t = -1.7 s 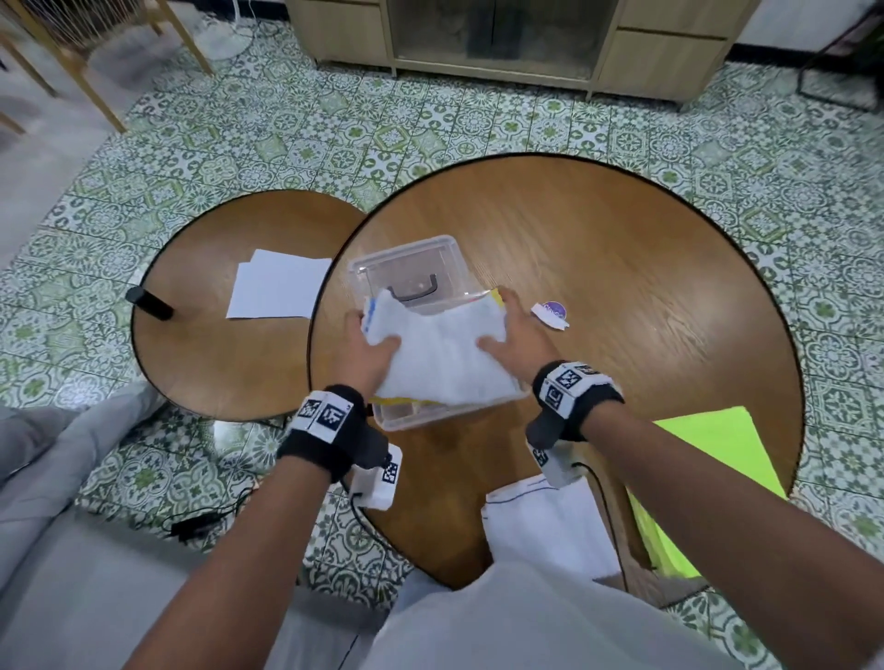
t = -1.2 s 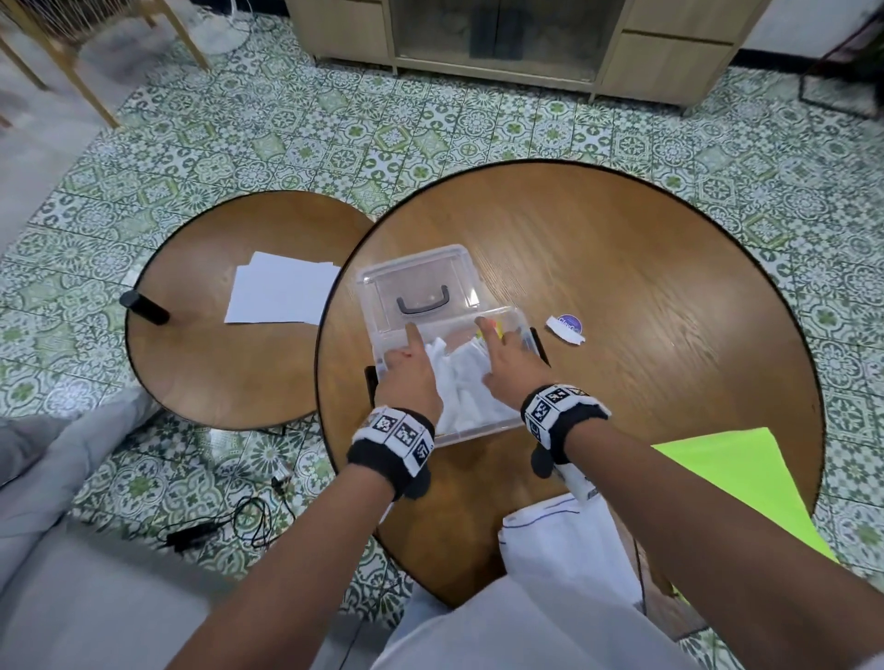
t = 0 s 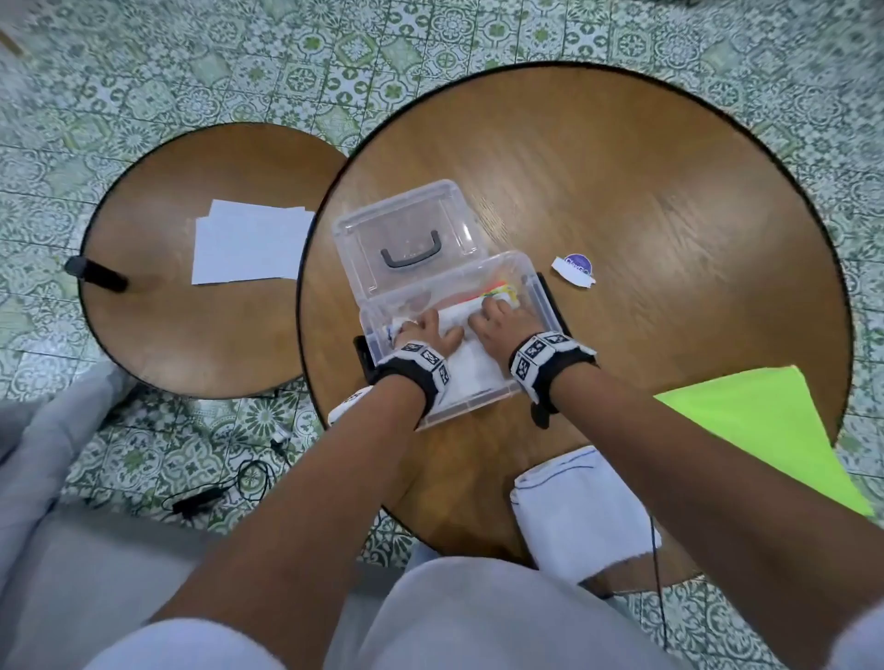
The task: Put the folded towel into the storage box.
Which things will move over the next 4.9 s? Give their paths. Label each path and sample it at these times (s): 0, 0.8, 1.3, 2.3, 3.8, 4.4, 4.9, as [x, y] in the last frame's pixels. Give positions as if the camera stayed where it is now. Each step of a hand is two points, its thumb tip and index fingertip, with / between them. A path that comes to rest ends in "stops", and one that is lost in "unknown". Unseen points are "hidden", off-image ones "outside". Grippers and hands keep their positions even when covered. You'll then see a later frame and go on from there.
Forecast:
white towel with dark stitched edge: [583, 511] [593, 502] [613, 516] [454, 354] [447, 328] stops
neon yellow-green towel: [762, 431] [762, 431] [762, 431] [762, 431] [752, 457] [792, 452] [726, 391]
left hand: [438, 369]/[453, 327] [559, 520]/[530, 473] [575, 524]/[541, 433] [421, 335]/[444, 293] [733, 416]/[714, 377] [805, 414]/[778, 400] [714, 389]/[663, 355]
right hand: [491, 343]/[476, 315] [618, 497]/[617, 454] [614, 505]/[596, 473] [493, 354]/[481, 329] [799, 437]/[816, 404] [829, 422]/[809, 402] [806, 313]/[780, 302]

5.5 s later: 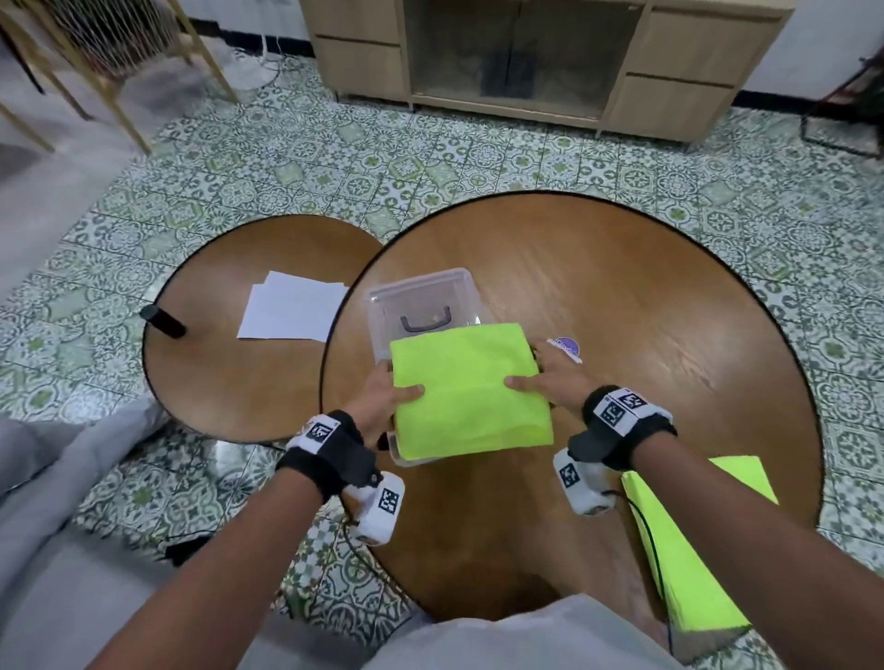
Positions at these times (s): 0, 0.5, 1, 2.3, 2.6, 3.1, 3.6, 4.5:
neon yellow-green towel: [468, 390] [451, 388] [470, 378] [460, 416] [462, 417] [469, 414] [462, 419] [462, 419]
neon yellow-green towel: [698, 546] [698, 546] [698, 546] [698, 546] [698, 546] [698, 546] [718, 537] [719, 542]
left hand: [426, 393]/[413, 367] [408, 392]/[403, 332] [416, 380]/[422, 347] [422, 450]/[460, 389] [421, 445]/[465, 396] [452, 429]/[461, 382] [657, 503]/[655, 479] [710, 502]/[714, 467]
right hand: [502, 381]/[513, 348] [487, 382]/[511, 331] [522, 372]/[510, 347] [502, 412]/[493, 401] [495, 424]/[480, 399] [500, 394]/[496, 382] [770, 556]/[787, 540] [779, 561]/[777, 544]

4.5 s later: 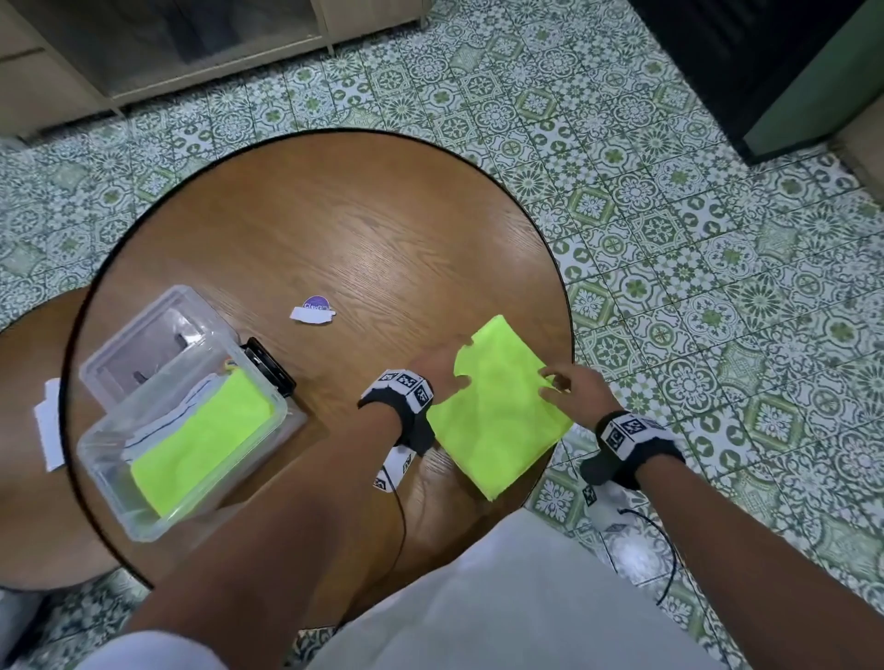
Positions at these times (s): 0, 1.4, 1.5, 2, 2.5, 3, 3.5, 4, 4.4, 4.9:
neon yellow-green towel: [497, 405] [179, 425] [62, 471] outside [1, 496] [98, 470] [131, 458] [173, 453] [194, 437] [194, 437]
left hand: [469, 379]/[467, 344] [214, 401]/[224, 370] [169, 432]/[150, 419] outside/[113, 428] [108, 464]/[67, 448] [160, 471]/[160, 459] [170, 480]/[189, 450] [193, 496]/[218, 443] [260, 365]/[242, 372] [471, 379]/[448, 352]
right hand: [539, 392]/[537, 378] [335, 349]/[343, 259] [305, 335]/[293, 230] [209, 408]/[183, 422] [175, 402]/[140, 353] [220, 413]/[213, 395] [244, 429]/[240, 414] [223, 424]/[226, 418] [342, 364]/[336, 358] [550, 412]/[560, 381]

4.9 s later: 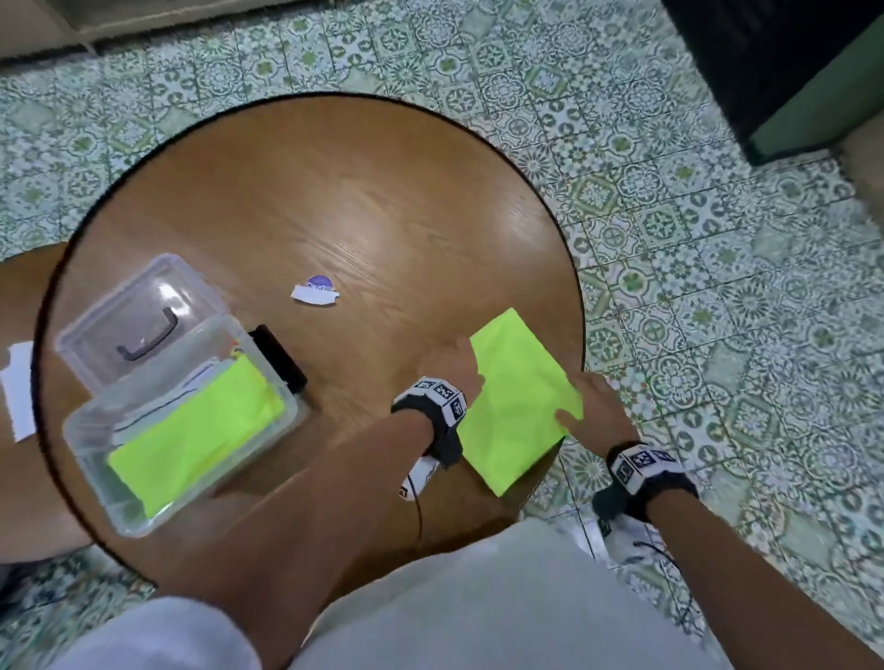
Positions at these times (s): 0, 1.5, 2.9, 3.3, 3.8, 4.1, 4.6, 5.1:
neon yellow-green towel: [514, 398] [101, 472] [214, 448] [212, 439] [189, 452] stops
neon yellow-green towel: hidden [497, 398] [497, 398] [497, 398] [506, 396] [516, 398] [439, 297] [196, 340]
left hand: [482, 375]/[458, 345] [36, 480]/outside [203, 479]/[210, 419] [184, 462]/[197, 410] [461, 374]/[452, 342] [482, 380]/[468, 364] [408, 288]/[418, 279] [93, 379]/[98, 331]
right hand: [558, 413]/[569, 380] [140, 376]/[114, 346] [248, 438]/[223, 417] [231, 387]/[221, 384] [529, 417]/[574, 400] [520, 406]/[563, 423] [510, 281]/[469, 311] [284, 297]/[271, 263]

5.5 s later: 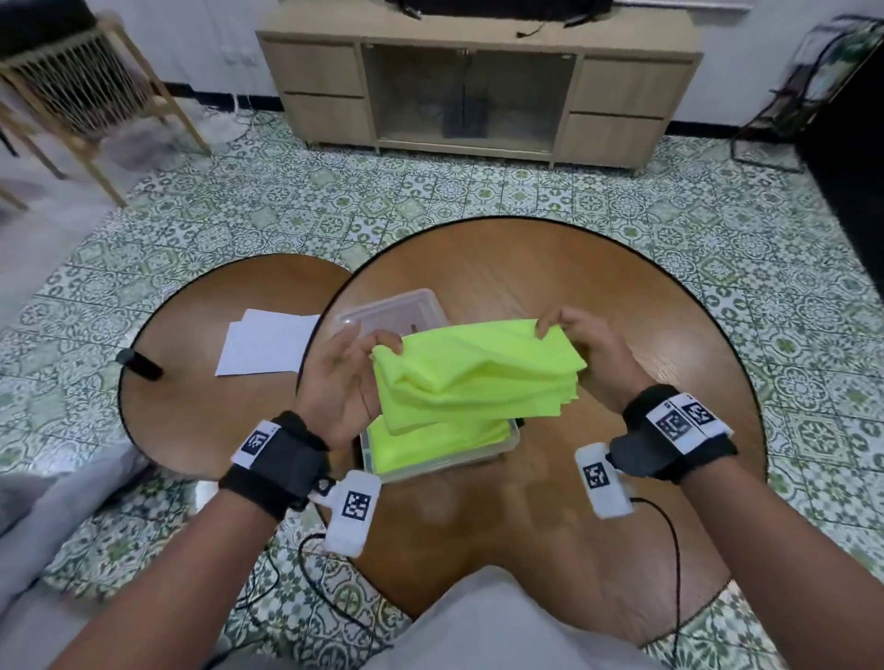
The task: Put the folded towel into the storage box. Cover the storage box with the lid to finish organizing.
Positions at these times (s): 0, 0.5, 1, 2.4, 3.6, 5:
neon yellow-green towel: [475, 373] [423, 347] [431, 412] [419, 422] [420, 407] [435, 418]
clear lid with dark handle: [394, 318] [394, 318] [394, 318] [394, 318] [400, 341] [436, 414]
left hand: [378, 325]/[398, 351] [375, 370]/[381, 353] [382, 409]/[397, 393] [415, 351]/[414, 348] [354, 320]/[356, 319] [370, 370]/[392, 353]
right hand: [552, 332]/[540, 334] [469, 355]/[466, 333] [480, 398]/[465, 391] [444, 437]/[436, 380] [439, 355]/[435, 354] [488, 400]/[486, 397]

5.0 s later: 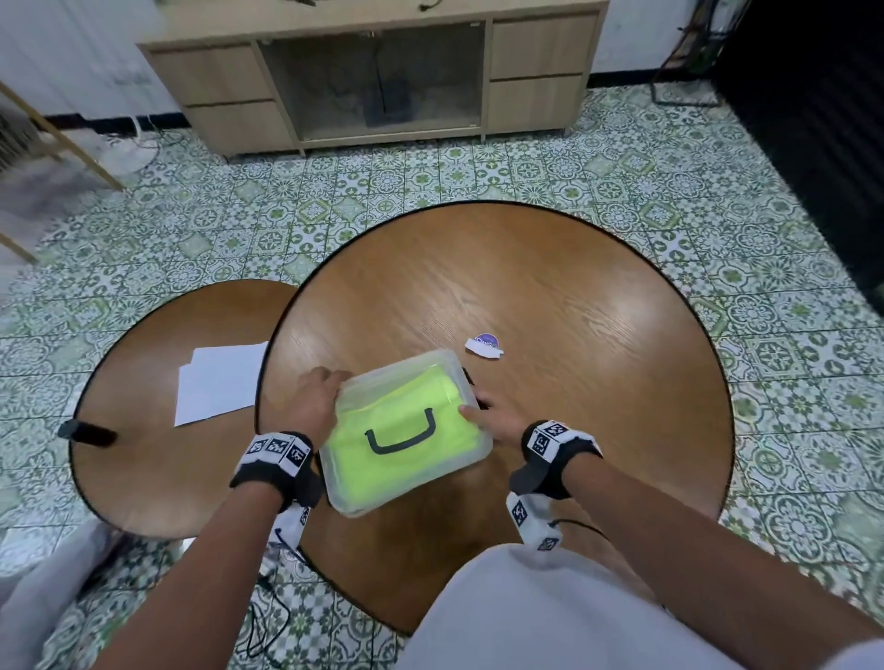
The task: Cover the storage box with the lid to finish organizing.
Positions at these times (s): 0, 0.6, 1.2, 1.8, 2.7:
neon yellow-green towel: [402, 437] [402, 431] [384, 411] [377, 406] [368, 403]
clear plastic storage box: [405, 437] [400, 432] [385, 413] [381, 407] [373, 403]
clear lid with dark handle: [403, 431] [399, 429] [384, 410] [381, 404] [375, 400]
left hand: [325, 401]/[346, 377] [323, 406]/[318, 438] [324, 370]/[316, 393] [323, 380]/[312, 395] [308, 403]/[301, 411]
right hand: [452, 407]/[451, 402] [447, 407]/[477, 366] [432, 411]/[447, 407] [430, 404]/[446, 398] [424, 401]/[441, 397]

